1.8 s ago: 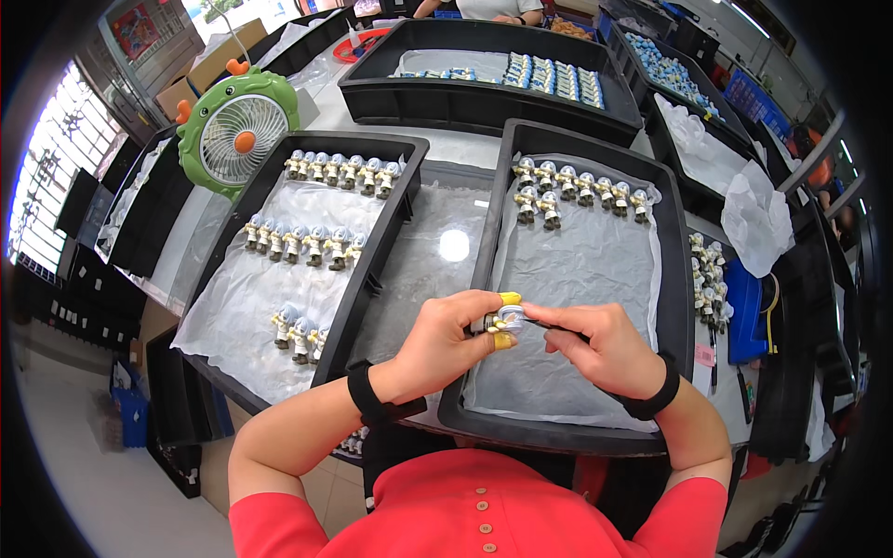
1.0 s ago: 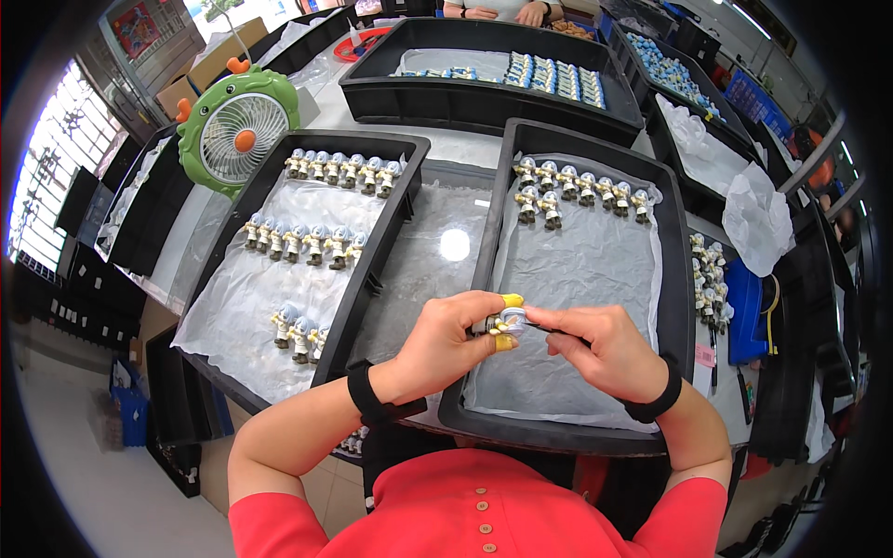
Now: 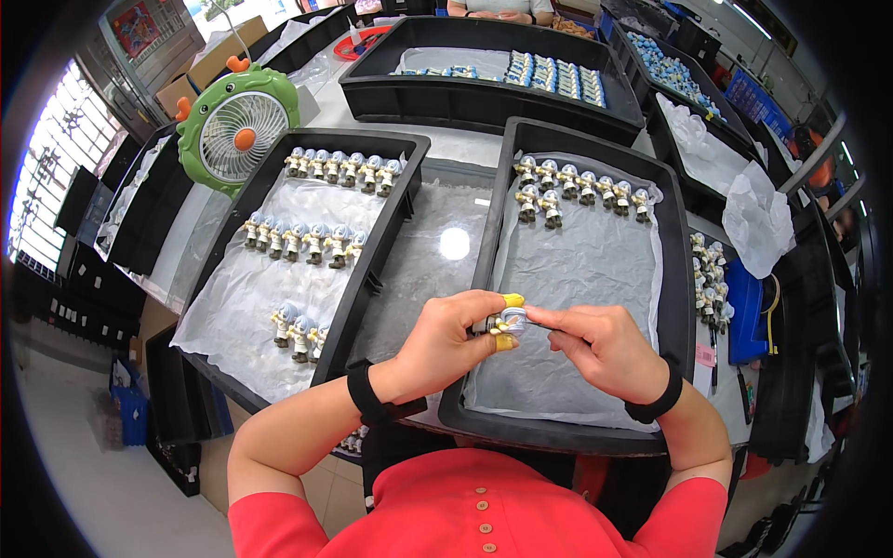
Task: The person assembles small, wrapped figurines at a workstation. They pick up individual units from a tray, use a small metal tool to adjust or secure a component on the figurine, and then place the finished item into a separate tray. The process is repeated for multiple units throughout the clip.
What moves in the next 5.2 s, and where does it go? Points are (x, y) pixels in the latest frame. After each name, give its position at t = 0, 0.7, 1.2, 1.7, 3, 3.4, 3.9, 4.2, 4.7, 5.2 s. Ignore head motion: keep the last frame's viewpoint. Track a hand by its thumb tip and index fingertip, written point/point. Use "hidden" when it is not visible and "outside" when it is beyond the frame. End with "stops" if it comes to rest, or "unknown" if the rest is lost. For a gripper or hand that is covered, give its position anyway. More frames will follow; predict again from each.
white and gold figurine with pale blue hair: (507, 322) (507, 323) (505, 315) (503, 307) (481, 314) (480, 304) (495, 313) (506, 326) (517, 322) (519, 326)
black and silver metal hand tool: (553, 329) (553, 330) (571, 309) (562, 315) (564, 350) stops
left hand: (510, 340)/(519, 302) (511, 341)/(520, 302) (512, 333)/(517, 291) (508, 327)/(517, 279) (493, 327)/(499, 284) (491, 317)/(492, 281) (502, 337)/(511, 298) (511, 347)/(524, 308) (519, 346)/(532, 305) (521, 350)/(534, 311)
right hand: (557, 341)/(532, 312) (558, 342)/(533, 313) (560, 323)/(541, 289) (555, 325)/(534, 287) (732, 370)/(730, 366) (671, 340)/(669, 339) (688, 307)/(688, 301) (660, 295)/(649, 270) (561, 318)/(559, 305) (549, 324)/(550, 318)

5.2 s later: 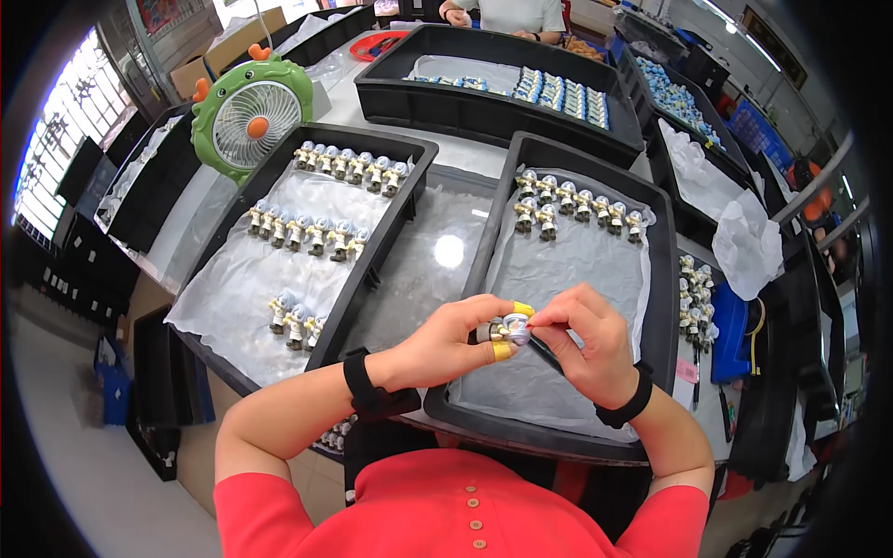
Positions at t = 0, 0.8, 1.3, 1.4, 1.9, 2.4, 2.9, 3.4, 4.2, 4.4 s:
tiny thin pin: (529, 325) (527, 335) (539, 325) (532, 329) (528, 332) (532, 328) (547, 313) (532, 323) (530, 332) (530, 332)
right hand: (540, 328)/(541, 322) (541, 336)/(542, 332) (549, 333)/(550, 326) (546, 333)/(546, 326) (542, 335)/(541, 328) (542, 333)/(543, 327) (556, 317)/(554, 315) (543, 328)/(544, 322) stops

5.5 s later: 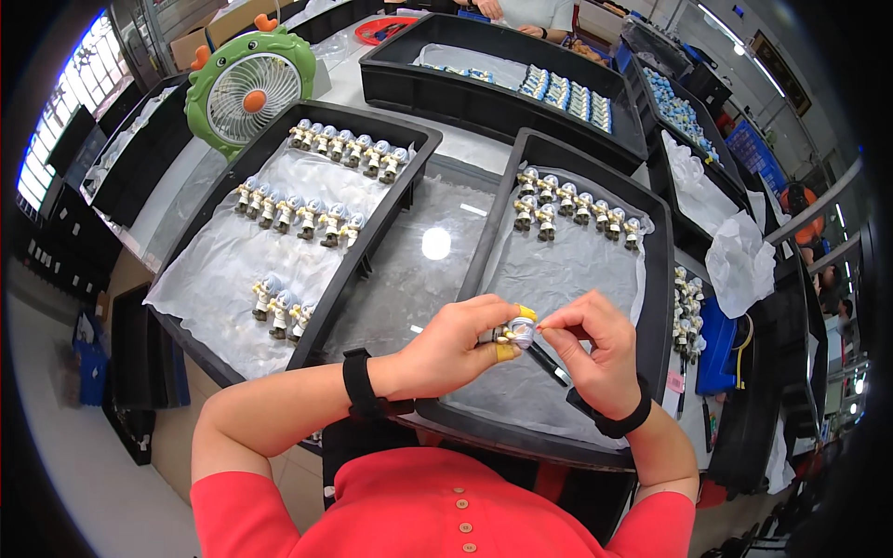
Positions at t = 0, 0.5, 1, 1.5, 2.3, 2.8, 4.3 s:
white and gold figurine with pale blue hair: (515, 332) (512, 324) (508, 328) (507, 328) (487, 325) (490, 321) (482, 320)
tiny thin pin: (536, 326) (562, 305) (526, 329) (537, 324) hidden hidden hidden
left hand: (519, 351)/(531, 319) (517, 343)/(524, 312) (513, 347)/(522, 316) (509, 345)/(523, 314) (491, 342)/(500, 316) (491, 339)/(503, 307) (486, 343)/(496, 305)
right hand: (548, 332)/(548, 326) (572, 310)/(570, 308) (540, 332)/(539, 327) (559, 323)/(560, 319) (687, 346)/(685, 344) (664, 350)/(663, 351) (715, 342)/(699, 357)

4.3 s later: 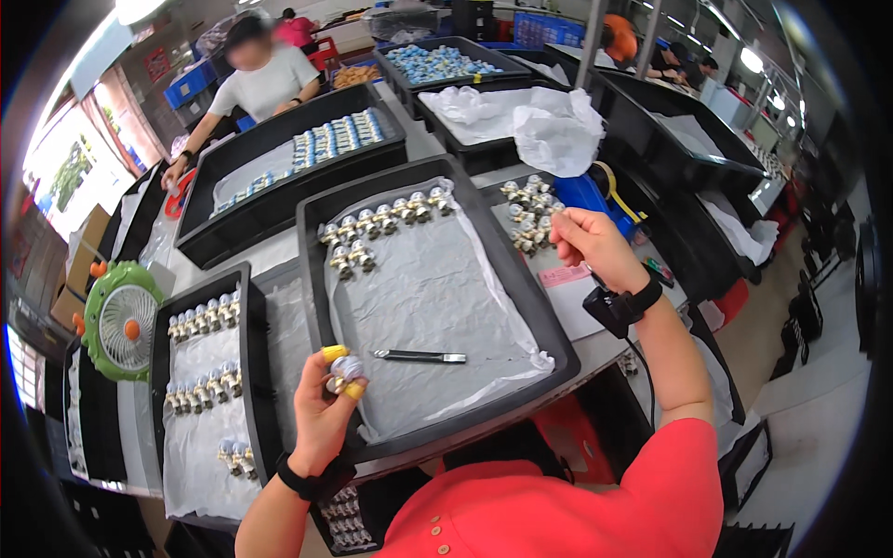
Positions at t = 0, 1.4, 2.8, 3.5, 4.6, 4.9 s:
white and gold figurine with pale blue hair: (343, 372) (360, 368) (366, 365) (365, 368) (351, 367) (354, 368)
red-handled paintbrush: hidden (461, 227) (410, 281) (409, 302) (400, 284) (391, 301)
left hand: (361, 385)/(344, 355) (375, 380)/(360, 342) (378, 379)/(370, 346) (380, 378)/(367, 345) (376, 373)/(344, 348) (379, 373)/(351, 349)
right hand: (553, 221)/(553, 244) (437, 271)/(437, 264) (375, 325)/(379, 313) (371, 345)/(374, 333) (367, 322)/(372, 313) (358, 333)/(361, 324)

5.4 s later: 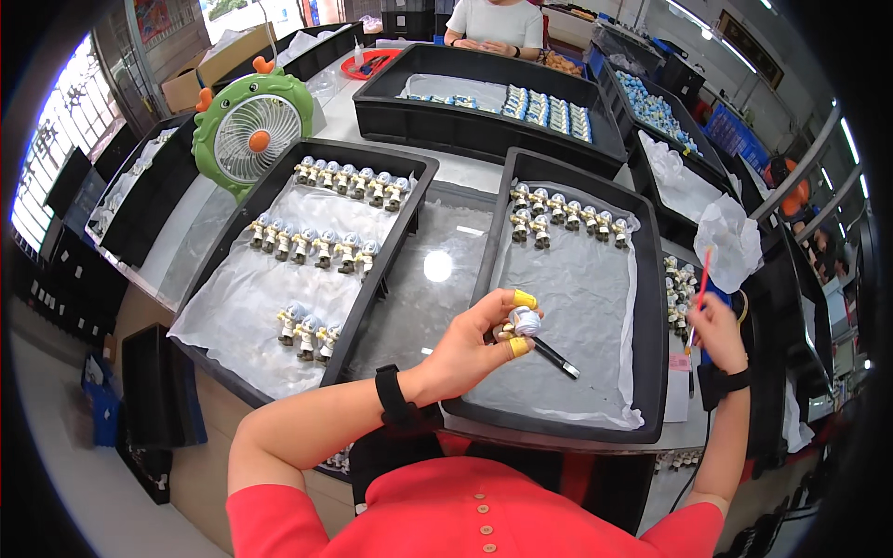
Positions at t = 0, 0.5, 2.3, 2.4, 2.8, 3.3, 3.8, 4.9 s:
white and gold figurine with pale blue hair: (519, 324) (519, 315) (748, 449) (746, 458) (668, 466) (663, 458) (664, 457) hidden
left hand: (527, 342)/(533, 306) (524, 339)/(530, 290) (480, 300)/(499, 279) (482, 301)/(500, 280) (495, 311)/(508, 290) (498, 333)/(505, 304) (505, 346)/(510, 319) (533, 371)/(544, 358)
right hand: (689, 313)/(688, 307) (679, 302)/(672, 292) (751, 459)/(758, 425) (744, 466)/(751, 437) (661, 472)/(677, 464) (656, 461)/(674, 453) (656, 462)/(671, 454) (552, 255)/(557, 220)

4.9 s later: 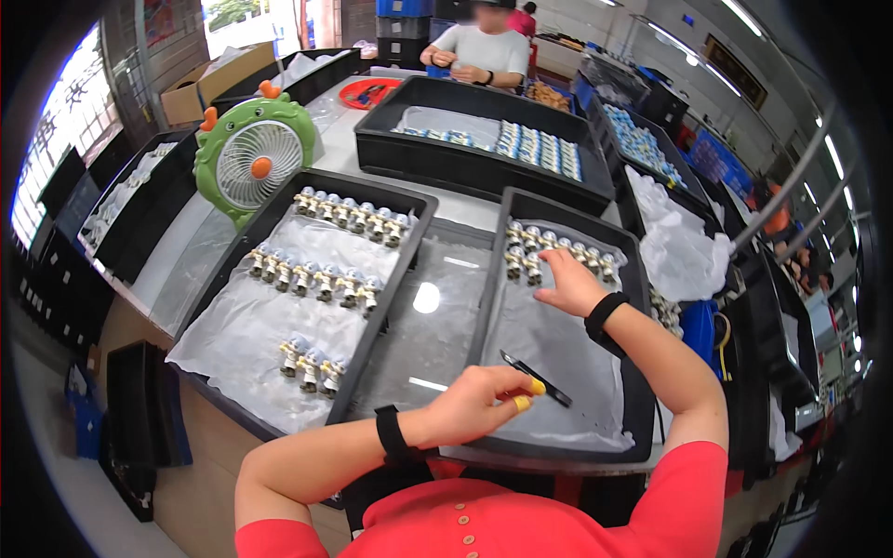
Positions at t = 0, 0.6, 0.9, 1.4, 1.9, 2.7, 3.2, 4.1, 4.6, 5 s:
black and silver metal hand tool: (537, 379) (537, 379) (537, 379) (537, 379) (537, 379) (537, 379) (537, 379) (537, 379) (537, 379) (519, 370)
white and gold figurine with pale blue hair: (533, 268) (524, 290) (523, 319) (516, 324) (516, 327) (512, 341) (509, 342) (504, 336) (496, 333) (493, 338)
left hand: (526, 402)/(536, 389) (507, 375)/(516, 339) (506, 366)/(511, 318) (501, 362)/(508, 316) (499, 361)/(500, 310) (494, 357)/(500, 323) (494, 356)/(500, 322) (511, 361)/(500, 317) (509, 350)/(498, 308) (504, 354)/(500, 313)
right hand: (539, 291)/(543, 257) (533, 313)/(526, 268) (534, 348)/(521, 290) (520, 355)/(514, 295) (517, 359)/(514, 294) (508, 374)/(504, 310) (504, 377)/(504, 312) (503, 373)/(508, 315) (516, 355)/(509, 323) (521, 379)/(527, 360)

